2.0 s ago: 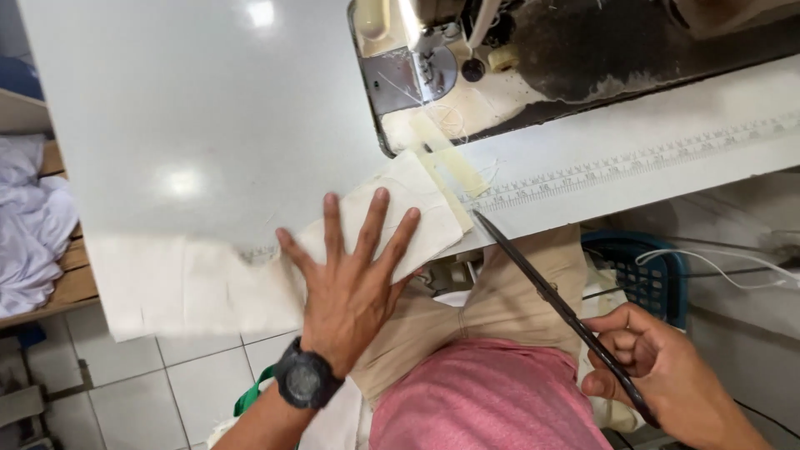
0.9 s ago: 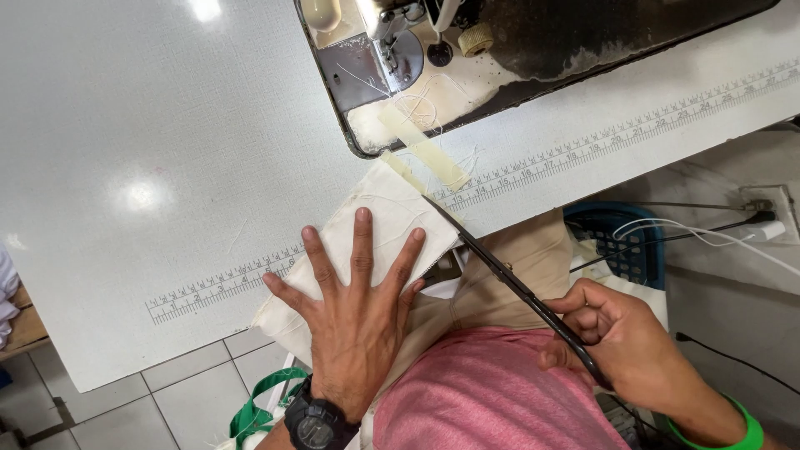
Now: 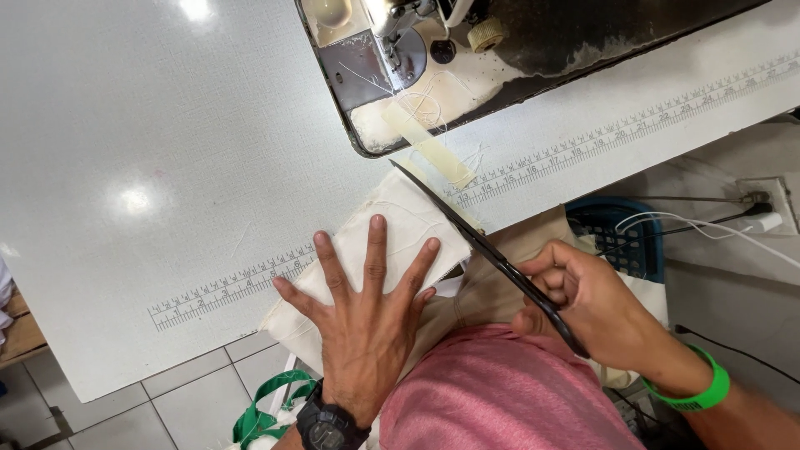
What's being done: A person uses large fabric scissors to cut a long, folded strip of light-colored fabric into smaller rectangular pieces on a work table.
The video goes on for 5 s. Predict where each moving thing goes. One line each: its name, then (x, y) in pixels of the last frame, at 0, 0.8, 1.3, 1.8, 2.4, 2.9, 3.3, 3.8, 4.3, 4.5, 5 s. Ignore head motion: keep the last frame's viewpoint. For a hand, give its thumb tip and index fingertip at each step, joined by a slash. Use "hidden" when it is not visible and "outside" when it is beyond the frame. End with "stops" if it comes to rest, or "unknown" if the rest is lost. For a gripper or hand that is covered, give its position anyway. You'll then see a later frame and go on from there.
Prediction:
large black fabric scissors: (481, 244) (529, 202) (535, 234) (530, 270) (511, 273) (511, 275) (477, 263) (464, 265) (462, 220) (514, 196) (561, 131)
long folded cream fabric strip: (322, 300) (333, 290) (242, 216) (131, 126) (217, 204) (206, 213) (200, 216) (203, 209) (197, 206) (169, 158) (201, 133)
left hand: (437, 292)/(435, 241) (428, 308)/(386, 226) unknown
right hand: (518, 312)/(525, 287) (555, 276)/(569, 254) (558, 322)/(574, 267) (558, 353)/(566, 293) (565, 359)/(556, 303) (567, 357)/(561, 305) (524, 340)/(524, 293) (514, 335)/(512, 296) (494, 300)/(505, 268) (534, 290)/(555, 237) (564, 227)/(606, 180)

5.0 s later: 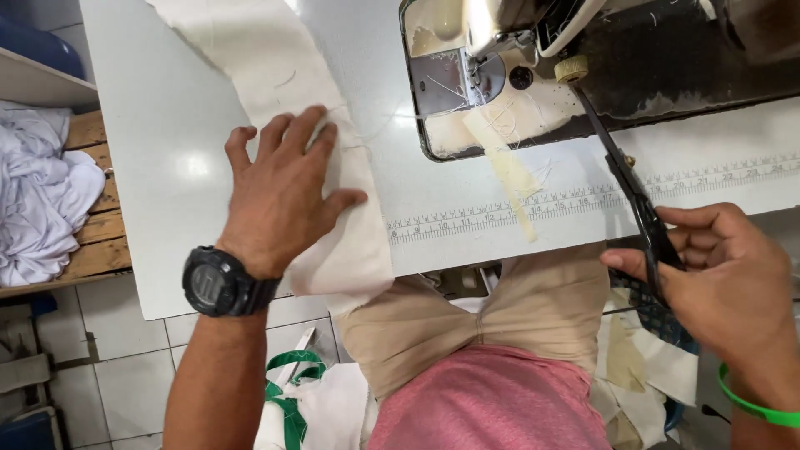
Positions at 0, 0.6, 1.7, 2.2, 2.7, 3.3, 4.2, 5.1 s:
large black fabric scissors: (621, 171) (500, 273) (555, 264) (559, 254) (552, 288) (549, 297) (528, 306) (522, 298)
long folded cream fabric strip: (300, 112) (270, 162) (279, 132) (296, 134) (306, 156) (285, 147) (270, 149) (267, 169)
left hand: (360, 201)/(329, 127) (433, 247)/(362, 189) (322, 117)/(310, 72) (338, 84)/(261, 44) (297, 79)/(207, 47) (383, 256)/(366, 221) (383, 220)/(394, 208) (385, 236)/(406, 181)
right hand: (606, 261)/(657, 226) (535, 354)/(537, 309) (584, 357)/(589, 310) (583, 351)/(597, 300) (581, 377)/(588, 323) (582, 382)/(588, 330) (562, 392)/(571, 345) (557, 378)/(561, 337)

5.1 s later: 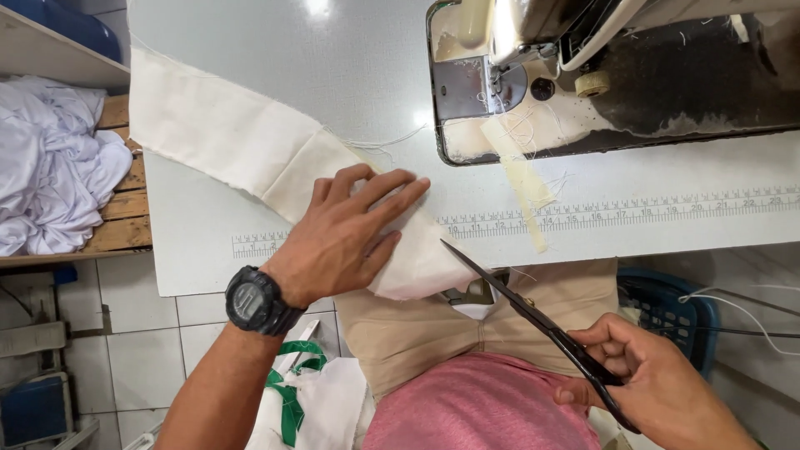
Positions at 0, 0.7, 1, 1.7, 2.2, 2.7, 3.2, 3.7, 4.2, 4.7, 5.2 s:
large black fabric scissors: (528, 310) (557, 333) (549, 318) (487, 286) (491, 285) (486, 276) (498, 290) (489, 293) (485, 295) (489, 297) (494, 298)
long folded cream fabric strip: (288, 162) (291, 201) (288, 213) (297, 220) (300, 223) (304, 220) (301, 188) (300, 204) (303, 212) (302, 216) (302, 184)
left hand: (396, 236)/(420, 184) (406, 236)/(364, 203) (417, 259)/(392, 225) (430, 270)/(385, 234) (435, 278)/(402, 242) (350, 248)/(305, 223) (384, 260)/(310, 153) (416, 282)/(331, 181) (423, 280)/(337, 190) (424, 281)/(340, 194) (391, 247)/(310, 150)
right hand: (556, 393)/(564, 352) (613, 425)/(602, 363) (579, 412)/(592, 356) (501, 379)/(535, 335) (509, 380)/(531, 334) (510, 353)/(540, 339) (519, 379)/(539, 340) (504, 380)/(531, 345) (491, 389)/(524, 341) (509, 378)/(522, 348) (519, 376)/(531, 349)

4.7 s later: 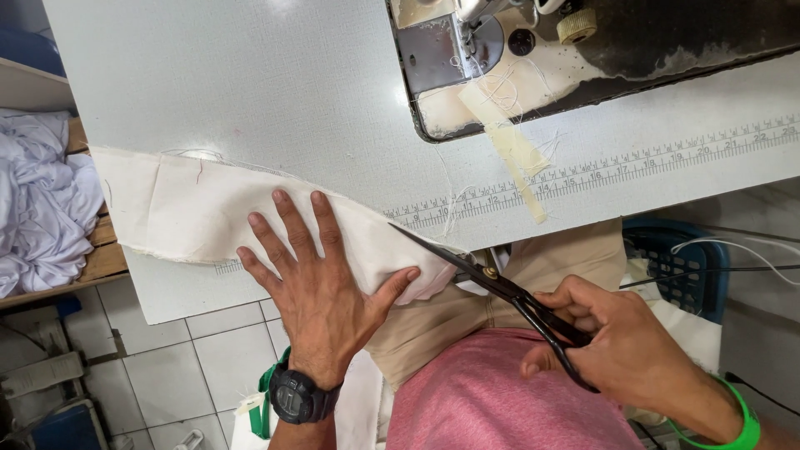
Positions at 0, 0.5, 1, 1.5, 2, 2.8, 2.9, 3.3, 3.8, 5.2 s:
large black fabric scissors: (491, 278) (495, 281) (489, 279) (524, 300) (503, 285) (568, 295) (562, 291) (538, 277) (524, 276) (551, 268)
long folded cream fabric strip: (278, 222) (271, 188) (263, 226) (265, 230) (267, 234) (273, 229) (274, 225) (281, 222) (281, 223) (232, 136)
left hand: (420, 270)/(314, 192) (379, 241)/(274, 150) (399, 250)/(276, 189) (401, 248)/(274, 192) (398, 247)/(276, 195) (428, 256)/(308, 197) (437, 256)/(317, 195) (438, 255)/(321, 194) (455, 259)/(347, 197) (369, 226)/(277, 154)
right hand: (521, 360)/(532, 326) (532, 357)/(541, 326) (510, 375)/(539, 325) (542, 395)/(574, 312) (523, 372)/(557, 301) (615, 387)/(620, 323) (610, 381)/(624, 332) (573, 359)/(580, 327) (556, 356)/(577, 328) (584, 347)/(595, 302)

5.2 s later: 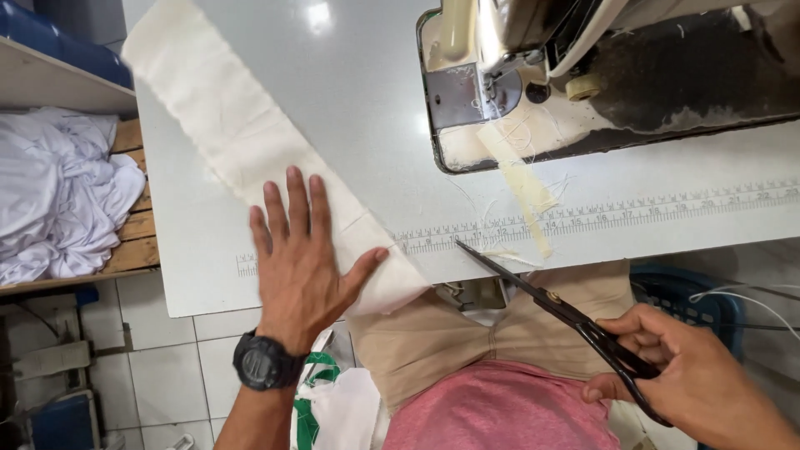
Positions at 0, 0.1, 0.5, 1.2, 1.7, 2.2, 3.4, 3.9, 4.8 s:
large black fabric scissors: (551, 301) (549, 300) (534, 335) (516, 319) (520, 283) (775, 223) (712, 88) (712, 88) (643, 275)
long folded cream fabric strip: (269, 156) (271, 159) (283, 190) (275, 187) (286, 198) (288, 93) (314, 125) (316, 119) (281, 169)
left hand: (383, 247)/(306, 175) (389, 236)/(312, 164) (412, 251)/(340, 193) (417, 264)/(345, 207) (424, 267)/(351, 214) (334, 94)/(241, 38) (383, 208)/(356, 152) (386, 200)/(355, 145) (416, 244)/(366, 181)
right hand: (583, 385)/(596, 341) (582, 385)/(595, 342) (584, 400)/(578, 373) (562, 399)/(568, 367) (527, 351)/(541, 329) (687, 292)/(721, 244) (495, 202)/(492, 174) (499, 235)/(477, 217) (674, 356)/(668, 299)

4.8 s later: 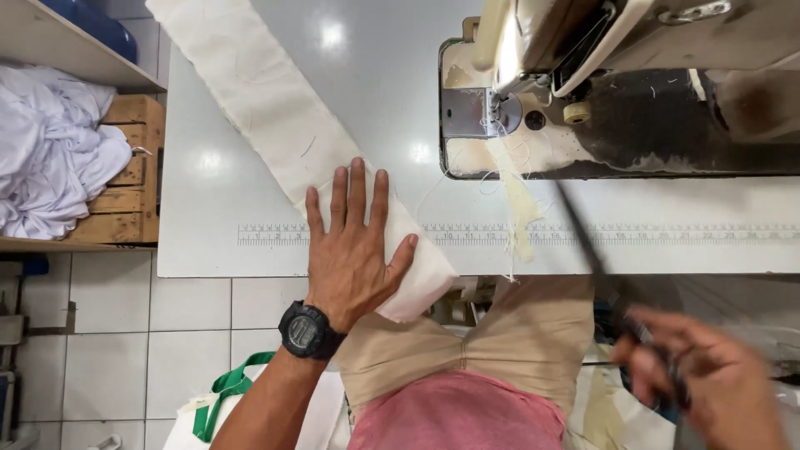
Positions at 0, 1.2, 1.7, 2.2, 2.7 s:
large black fabric scissors: (610, 294) (674, 165) (682, 126) stops
long folded cream fabric strip: (306, 150) (312, 86) (313, 96) (318, 105) (343, 142)
left hand: (415, 240)/(381, 174) (378, 132)/(331, 54) (365, 130)/(336, 91) (364, 134)/(337, 90) (386, 129)/(343, 65)
right hand: (631, 370)/(629, 321) (661, 238)/(683, 212) (497, 214)/(517, 162) (481, 283)/(492, 229) (453, 335)/(458, 309)

